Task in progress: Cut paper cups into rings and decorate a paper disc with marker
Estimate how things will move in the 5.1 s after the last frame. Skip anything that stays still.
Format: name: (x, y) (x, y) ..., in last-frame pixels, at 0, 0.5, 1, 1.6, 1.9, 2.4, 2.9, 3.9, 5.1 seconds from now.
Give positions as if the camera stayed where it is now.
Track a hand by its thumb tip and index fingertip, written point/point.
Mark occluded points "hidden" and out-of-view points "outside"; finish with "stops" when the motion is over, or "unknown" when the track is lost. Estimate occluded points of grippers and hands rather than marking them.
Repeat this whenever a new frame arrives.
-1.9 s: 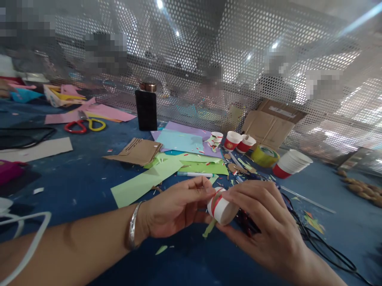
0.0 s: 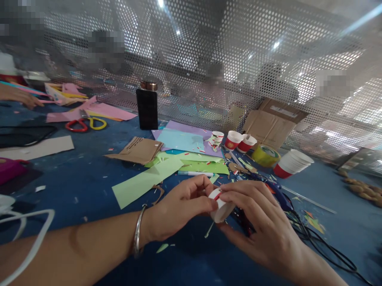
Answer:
cut white paper cup with green paper strips: (220, 205) (220, 203) (219, 203) (216, 195) (218, 199) (215, 201) (213, 193) (221, 192) (221, 192)
left hand: (224, 205)/(211, 198) (226, 207)/(211, 195) (229, 212)/(222, 195) (227, 201)/(219, 187) (228, 206)/(223, 191) (225, 196)/(217, 186) (223, 190)/(210, 182) (221, 182)/(210, 187) (220, 183)/(211, 187)
right hand: (224, 219)/(221, 201) (225, 216)/(226, 193) (223, 218)/(224, 197) (235, 200)/(237, 189) (236, 200)/(232, 198) (235, 195)/(234, 187) (214, 206)/(219, 187) (222, 204)/(228, 183) (223, 203)/(224, 181)

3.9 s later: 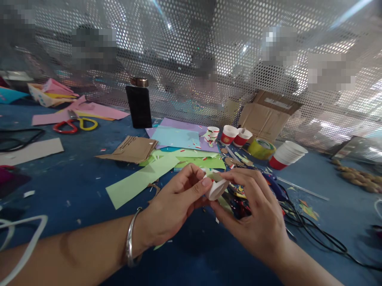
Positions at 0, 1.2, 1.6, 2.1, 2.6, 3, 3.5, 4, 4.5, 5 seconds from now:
cut white paper cup with green paper strips: (215, 187) (215, 187) (215, 185) (215, 186) (215, 184) (217, 185) (214, 183) (204, 173) (209, 178) (213, 200)
left hand: (214, 177)/(204, 183) (213, 178)/(205, 183) (211, 177)/(205, 182) (210, 174)/(210, 178) (213, 180)/(211, 170) (218, 188)/(221, 172) (212, 175)/(212, 171) (198, 163)/(207, 163) (212, 177)/(212, 168) (223, 208)/(219, 199)
right hand: (217, 199)/(222, 178) (218, 198)/(218, 176) (219, 196)/(218, 171) (220, 199)/(219, 169) (221, 198)/(222, 171) (222, 199)/(224, 175) (220, 198)/(221, 171) (223, 189)/(222, 175) (219, 192)/(220, 177) (223, 185)/(221, 181)

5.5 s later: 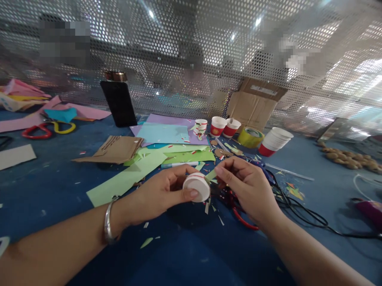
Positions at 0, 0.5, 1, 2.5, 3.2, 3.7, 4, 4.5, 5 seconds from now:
cut white paper cup with green paper strips: (196, 188) (195, 183) (200, 185) (201, 180) (187, 171) (190, 175) (185, 169) (193, 178) (194, 180)
left hand: (202, 193)/(203, 181) (201, 184)/(201, 167) (197, 178)/(201, 168) (203, 184)/(207, 177) (196, 172)/(192, 166) (193, 169)/(192, 167) (189, 165)/(189, 163) (201, 179)/(199, 172) (198, 175)/(201, 172)
right hand: (217, 167)/(217, 175) (217, 173)/(218, 167) (198, 201)/(199, 173) (197, 196)/(202, 168) (206, 180)/(203, 168) (204, 180)/(202, 168) (205, 179)/(203, 167) (203, 178)/(201, 171) (203, 181)/(201, 174)

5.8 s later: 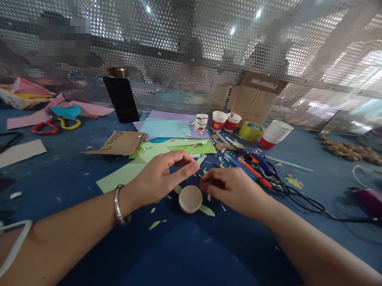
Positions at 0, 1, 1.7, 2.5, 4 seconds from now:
small brown cardboard disc: hidden (155, 201) (153, 203) hidden (191, 205)
blue marker: (232, 160) (232, 160) (228, 149) (230, 150) (224, 164)
left hand: (198, 166)/(197, 168) (183, 145)/(183, 155) (157, 200)/(156, 195) (193, 198)/(196, 205) (205, 175)/(194, 182)
right hand: (203, 185)/(202, 188) (241, 168)/(244, 170) (236, 160)/(239, 159) (233, 161)/(236, 160) (226, 152)/(222, 159)

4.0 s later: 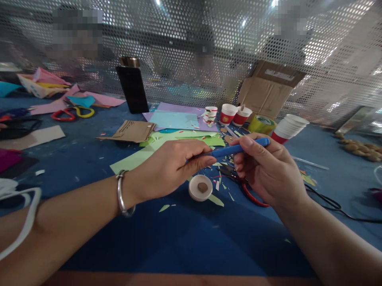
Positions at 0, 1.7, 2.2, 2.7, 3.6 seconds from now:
blue marker: (238, 149) (244, 151) (244, 152) stops
left hand: (218, 159)/(205, 166) (194, 187)/(205, 192) unknown
right hand: (241, 137)/(235, 144) (238, 140)/(240, 148) (237, 142)/(240, 152) (236, 147)/(236, 152) (233, 150)/(235, 155)

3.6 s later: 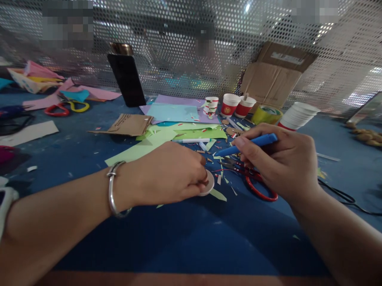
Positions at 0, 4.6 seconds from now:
blue marker: (247, 146) (225, 164)
left hand: (204, 185)/(194, 189) (188, 194)/(193, 201)
right hand: (236, 140)/(238, 147) (217, 160)/(219, 168)

